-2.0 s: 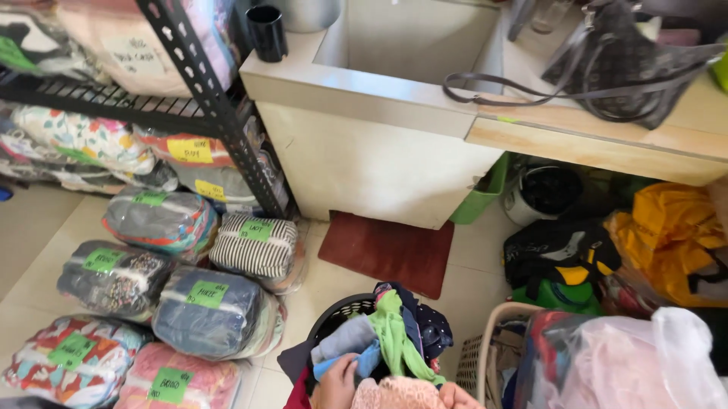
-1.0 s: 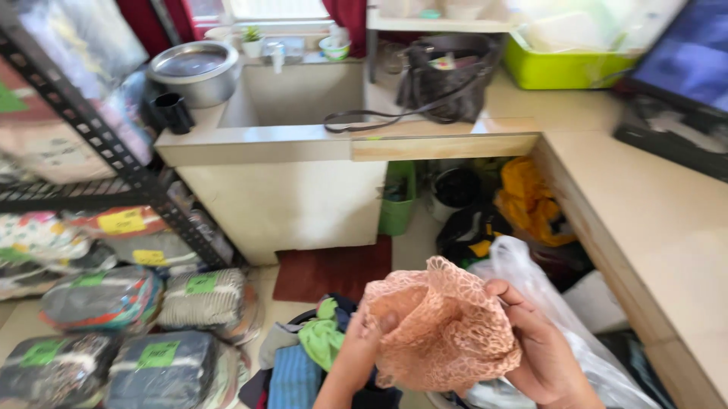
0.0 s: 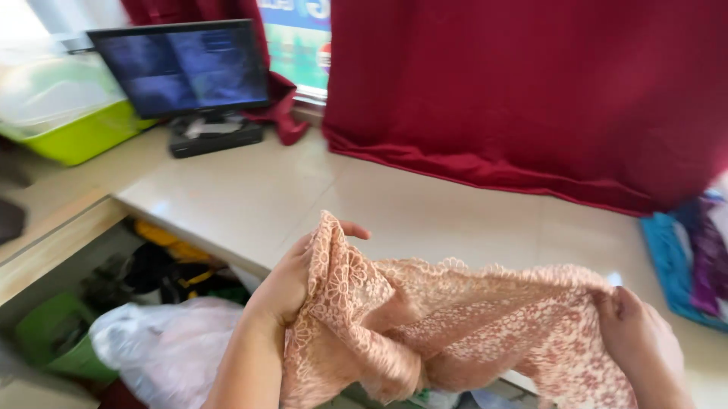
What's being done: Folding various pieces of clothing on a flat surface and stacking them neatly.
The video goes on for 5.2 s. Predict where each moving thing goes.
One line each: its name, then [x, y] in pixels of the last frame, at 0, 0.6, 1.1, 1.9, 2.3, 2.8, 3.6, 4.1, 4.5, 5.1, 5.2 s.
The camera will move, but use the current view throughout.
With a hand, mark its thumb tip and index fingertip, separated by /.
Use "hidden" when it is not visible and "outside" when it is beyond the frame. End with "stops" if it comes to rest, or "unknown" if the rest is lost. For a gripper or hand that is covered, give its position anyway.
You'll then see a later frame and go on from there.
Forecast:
peach lace top: [455, 324] [517, 211] [447, 239] [484, 222] [489, 215] [475, 230] [472, 243] [482, 253] [483, 222] [477, 224] [476, 226]
left hand: [345, 242]/[365, 234] [389, 190]/[402, 185] [334, 229]/[343, 210] [465, 199]/[462, 182] [450, 181]/[460, 173] [435, 275]/[453, 255] [407, 286]/[416, 277] [381, 277]/[385, 281] [417, 205]/[410, 212] [402, 203]/[389, 189] [391, 219]/[370, 208]
right hand: [600, 290]/[611, 318] [607, 128]/[605, 118] [472, 232]/[476, 204] [531, 258]/[546, 237] [540, 239]/[554, 224] [556, 240]/[563, 223] [554, 325]/[554, 319] [565, 353]/[556, 349] [592, 280]/[581, 281] [582, 264]/[595, 247] [577, 281]/[582, 267]

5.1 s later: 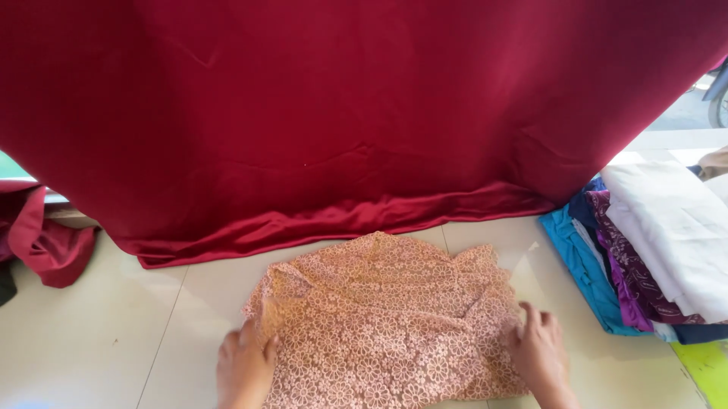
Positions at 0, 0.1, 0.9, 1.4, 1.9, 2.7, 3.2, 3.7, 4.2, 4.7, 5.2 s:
peach lace top: [384, 327] [384, 326] [400, 351] [402, 349] [401, 339] [394, 313] [405, 375] [400, 399] [397, 401] [397, 400] [391, 395]
left hand: [276, 339]/[251, 320] [269, 366]/[234, 353] [289, 399]/[280, 383] [368, 381]/[349, 341] [363, 364]/[347, 330] [320, 255]/[320, 249] [273, 336]/[288, 313] outside outside/[337, 382] outside/[336, 378] [289, 398]/[266, 368]
right hand: [516, 331]/[521, 303] [519, 358]/[518, 336] [511, 393]/[503, 382] [460, 361]/[468, 330] [460, 348]/[463, 320] [478, 280]/[473, 263] [516, 332]/[505, 314] [524, 395]/[503, 371] [536, 394]/[503, 362] [433, 386]/[440, 350] [433, 388]/[439, 353]

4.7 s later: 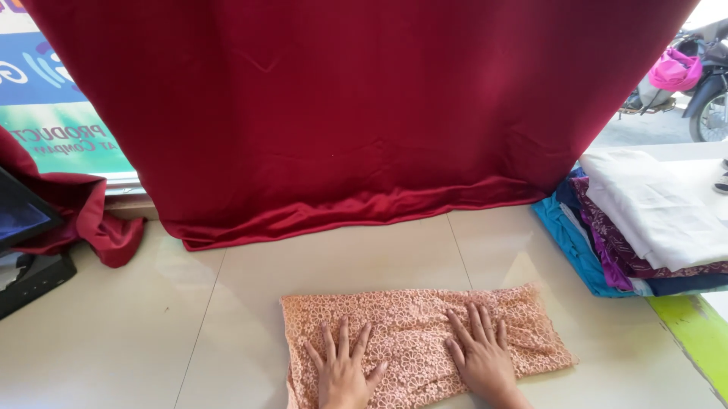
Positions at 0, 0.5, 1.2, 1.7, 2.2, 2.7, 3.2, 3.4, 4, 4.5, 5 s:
peach lace top: [419, 343] [404, 343] [407, 347] [424, 341] [440, 334] [409, 336] [395, 333] [413, 339] [481, 333] [478, 341] [496, 328]
left hand: [386, 357]/[367, 321] [322, 353]/[301, 326] [310, 375]/[305, 359] [394, 356]/[389, 325] [459, 360]/[448, 320] [421, 334]/[417, 304] [446, 345]/[434, 311] [457, 357]/[443, 322] [419, 324]/[432, 332] [421, 315]/[418, 307] [466, 301]/[449, 276]
right hand: [449, 335]/[454, 302] [449, 340]/[453, 308] [348, 384]/[350, 350] [535, 324]/[571, 315] [534, 326]/[544, 304] [450, 355]/[437, 336] [468, 349]/[468, 333] [490, 352]/[483, 337] [456, 352]/[460, 310] [436, 379]/[425, 353] [435, 369]/[446, 341]

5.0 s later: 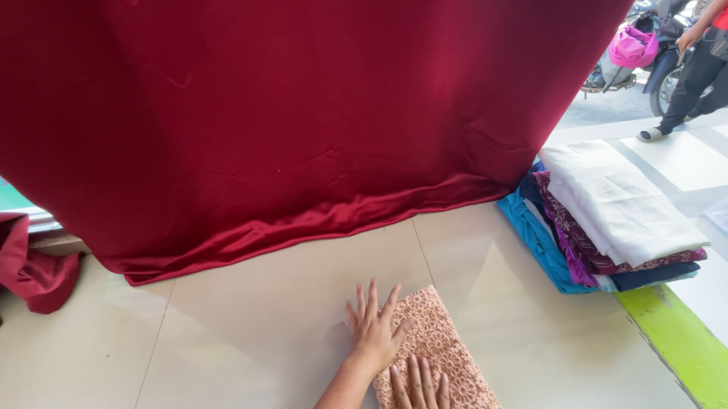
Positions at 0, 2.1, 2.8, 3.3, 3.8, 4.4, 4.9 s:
peach lace top: [430, 350] outside [671, 149] [621, 155] [621, 155] hidden hidden
left hand: [409, 317]/[393, 290] [721, 129]/[692, 108] [606, 199]/[604, 167] [450, 322]/[443, 287] outside/[400, 388] outside outside
right hand: [385, 391]/[393, 360] [696, 258]/[709, 239] [670, 213]/[656, 215] unknown

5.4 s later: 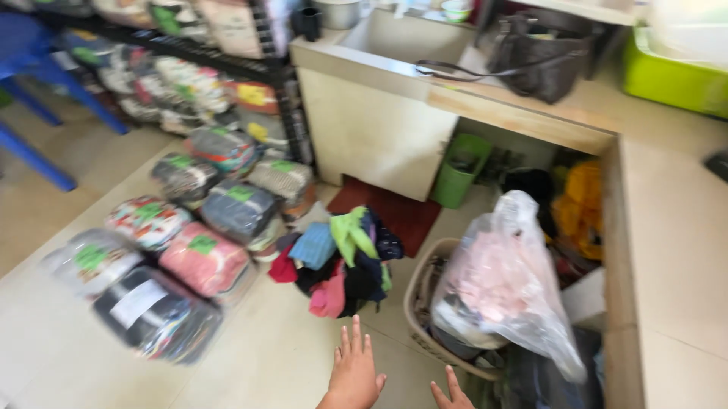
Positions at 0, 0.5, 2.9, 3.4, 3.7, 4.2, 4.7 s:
blue striped shirt: [313, 244] [313, 244] [327, 256] [342, 201] [385, 222] [632, 274] outside
left hand: [381, 376]/[363, 336] [352, 328]/[327, 281] unknown
right hand: [437, 404]/[429, 383] [388, 355]/[370, 341] [354, 283]/[359, 274] [394, 247]/[392, 242] [434, 288]/[445, 262] unknown

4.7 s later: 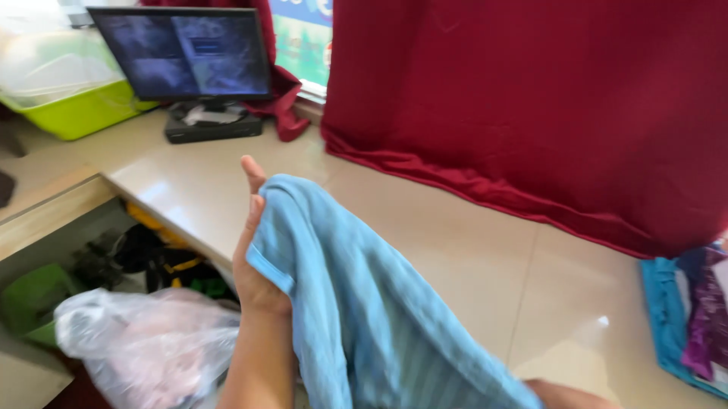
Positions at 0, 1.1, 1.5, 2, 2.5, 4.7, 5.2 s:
blue striped shirt: [364, 312] [455, 257] [456, 251] [470, 261] [507, 274] [502, 232] [514, 265]
left hand: [260, 201]/[253, 160] [408, 279]/[416, 255] [413, 262]/[423, 253] [410, 247]/[414, 247] [454, 251]/[448, 231] unknown
right hand: [549, 386]/[544, 387] [453, 350]/[477, 328] [494, 329]/[517, 311] [542, 331]/[545, 329] [640, 335]/[646, 332] [632, 251]/[611, 239] [610, 361]/[623, 347]

